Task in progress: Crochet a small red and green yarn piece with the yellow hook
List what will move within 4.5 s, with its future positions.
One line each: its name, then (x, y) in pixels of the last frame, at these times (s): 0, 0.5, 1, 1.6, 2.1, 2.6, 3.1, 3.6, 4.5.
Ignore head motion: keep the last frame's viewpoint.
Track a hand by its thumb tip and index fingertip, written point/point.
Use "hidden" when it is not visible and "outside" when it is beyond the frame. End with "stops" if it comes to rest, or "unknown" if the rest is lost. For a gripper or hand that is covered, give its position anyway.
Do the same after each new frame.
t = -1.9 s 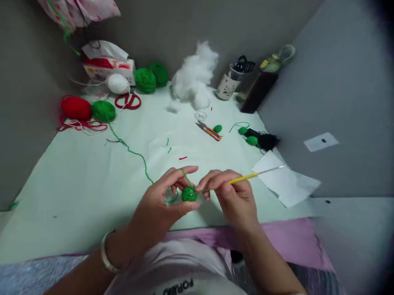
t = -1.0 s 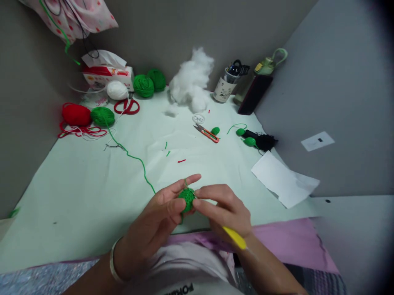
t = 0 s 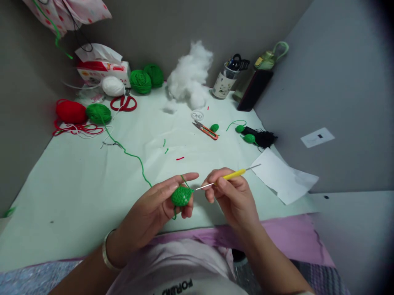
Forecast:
yellow crochet hook: (231, 175) (228, 181) (233, 178) (239, 204) (233, 226) (241, 214) (239, 190) (227, 181) (240, 180)
small green crocheted piece: (181, 196) (186, 193) (180, 191) (184, 188) (186, 188) (183, 190) (175, 191) (188, 189) (177, 192)
left hand: (179, 179)/(197, 175) (196, 199)/(193, 168) (193, 197)/(191, 168) (193, 193)/(191, 169) (195, 191)/(191, 169) (188, 190)/(196, 168) (182, 190)/(189, 174) (188, 179)/(200, 175) (177, 177)/(190, 169)
right hand: (216, 178)/(210, 183) (204, 182)/(197, 183) (211, 183)/(202, 187) (207, 195)/(195, 193) (199, 199)/(188, 194) (209, 199)/(200, 192) (217, 187)/(211, 187) (204, 177)/(194, 173) (216, 177)/(207, 179)

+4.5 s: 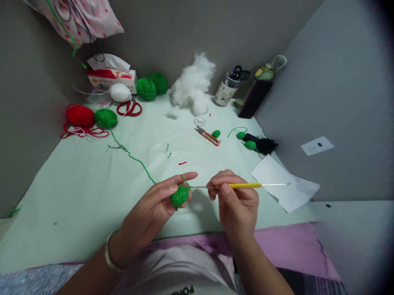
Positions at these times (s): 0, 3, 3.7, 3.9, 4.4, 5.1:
yellow crochet hook: (243, 186) (216, 154) (218, 183) (219, 195) (255, 169) (224, 223)
small green crocheted piece: (180, 196) (179, 155) (193, 164) (191, 171) (192, 187) (199, 200)
left hand: (180, 182)/(193, 174) (188, 133)/(186, 138) (197, 147)/(193, 135) (200, 151)/(199, 141) (204, 173)/(208, 162) (206, 177)/(201, 159)
right hand: (219, 183)/(210, 184) (212, 172)/(212, 153) (199, 164)/(193, 150) (200, 171)/(193, 157) (235, 170)/(223, 172) (210, 191)/(199, 184)

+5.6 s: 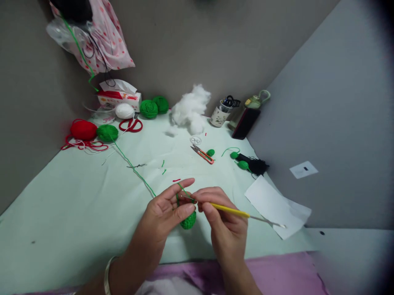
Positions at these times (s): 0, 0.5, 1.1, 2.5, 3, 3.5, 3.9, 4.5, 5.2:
yellow crochet hook: (228, 210) (203, 241) (222, 212) (218, 227) (222, 201) (201, 209) (135, 204) (129, 203) (131, 206)
small green crocheted piece: (188, 219) (186, 215) (184, 216) (183, 225) (184, 230) (168, 212) (142, 194) (133, 188) (138, 193)
orange thread snips: (203, 154) (203, 154) (203, 154) (203, 154) (203, 154) (203, 154) (200, 152) (183, 168) (160, 203)
left hand: (198, 201)/(194, 181) (192, 191)/(190, 176) (192, 197)/(191, 178) (196, 199)/(190, 176) (197, 204)/(194, 183) (178, 187)/(176, 183) (140, 177)/(146, 161) (126, 175)/(123, 159) (132, 174)/(123, 164)
right hand: (199, 204)/(192, 200) (199, 209)/(187, 200) (199, 201)/(191, 198) (197, 206)/(188, 197) (203, 195)/(195, 194) (184, 198)/(173, 189) (200, 153)/(200, 152) (181, 169)/(178, 172) (158, 211)/(164, 200)

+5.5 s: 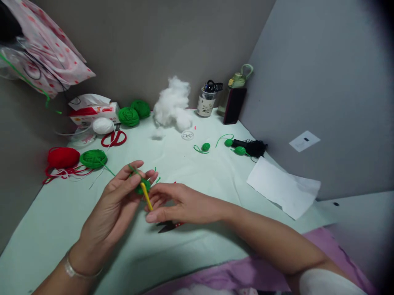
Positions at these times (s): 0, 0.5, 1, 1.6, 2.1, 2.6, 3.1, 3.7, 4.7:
yellow crochet hook: (147, 197) (161, 179) (176, 156) (166, 173) (176, 164) (176, 162) (174, 164) (180, 158) (155, 157)
small green crocheted piece: (142, 187) (147, 182) (151, 179) (160, 194) (164, 199) (166, 205) (167, 203) (169, 200) (227, 143)
left hand: (144, 171)/(138, 165) (162, 170)/(159, 169) (159, 173)/(156, 181) (166, 183)/(168, 186) (167, 187)/(172, 194) (167, 195)/(168, 203) (167, 195)/(169, 206) (173, 194)/(169, 206) (197, 186)/(198, 179)
right hand: (142, 223)/(147, 208) (161, 179)/(160, 184) (178, 155)/(177, 158) (160, 175)/(161, 176) (166, 164)/(175, 181) (166, 162)/(176, 180) (163, 166)/(182, 179) (169, 158)/(184, 176) (162, 161)/(153, 151)

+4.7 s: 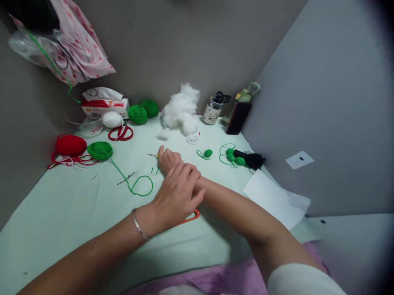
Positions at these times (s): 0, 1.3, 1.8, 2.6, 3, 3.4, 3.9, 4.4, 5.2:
yellow crochet hook: (159, 157) (164, 153) (144, 154) (117, 120) (137, 128) (145, 132) (132, 193) (240, 147) (229, 163)
red yarn ball: (71, 146) (71, 146) (76, 148) (104, 126) (132, 135) (142, 138) (143, 125) stops
left hand: (200, 189)/(201, 183) (194, 240)/(198, 234) (88, 146)/(88, 144) (98, 150)/(94, 134) (2, 132)/(26, 136) (136, 184)/(152, 206) (98, 155)/(96, 163) (85, 143)/(88, 156) (160, 190)/(162, 171)
right hand: (165, 161)/(158, 151) (161, 164)/(161, 161) (134, 160)/(135, 163) (84, 114)/(97, 121) unknown

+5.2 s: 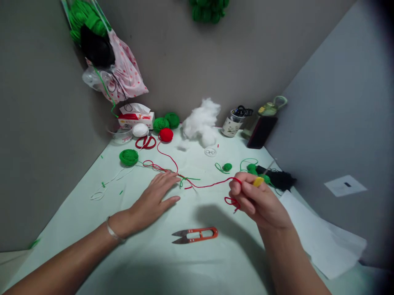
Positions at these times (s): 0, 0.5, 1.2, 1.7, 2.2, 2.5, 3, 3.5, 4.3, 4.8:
yellow crochet hook: (257, 184) (239, 183) (236, 184) (233, 183) (230, 185) (228, 185) (228, 185) (226, 185) (222, 201) (228, 183)
left hand: (179, 200)/(182, 181) (224, 184)/(225, 167) (97, 180)/(98, 182) (118, 158)/(114, 152) (113, 155)/(109, 156) (120, 154)/(117, 150) (116, 158)/(111, 161) (124, 192)/(123, 195) (189, 147)/(187, 150) (214, 190)/(214, 195)
right hand: (238, 180)/(232, 193) (222, 179)/(219, 191) (217, 180)/(215, 192) (214, 182)/(212, 194) (212, 183)/(210, 195) (210, 182)/(209, 194) (210, 181)/(209, 193) (208, 183)/(207, 195) (204, 210)/(202, 221) (212, 179)/(210, 193)

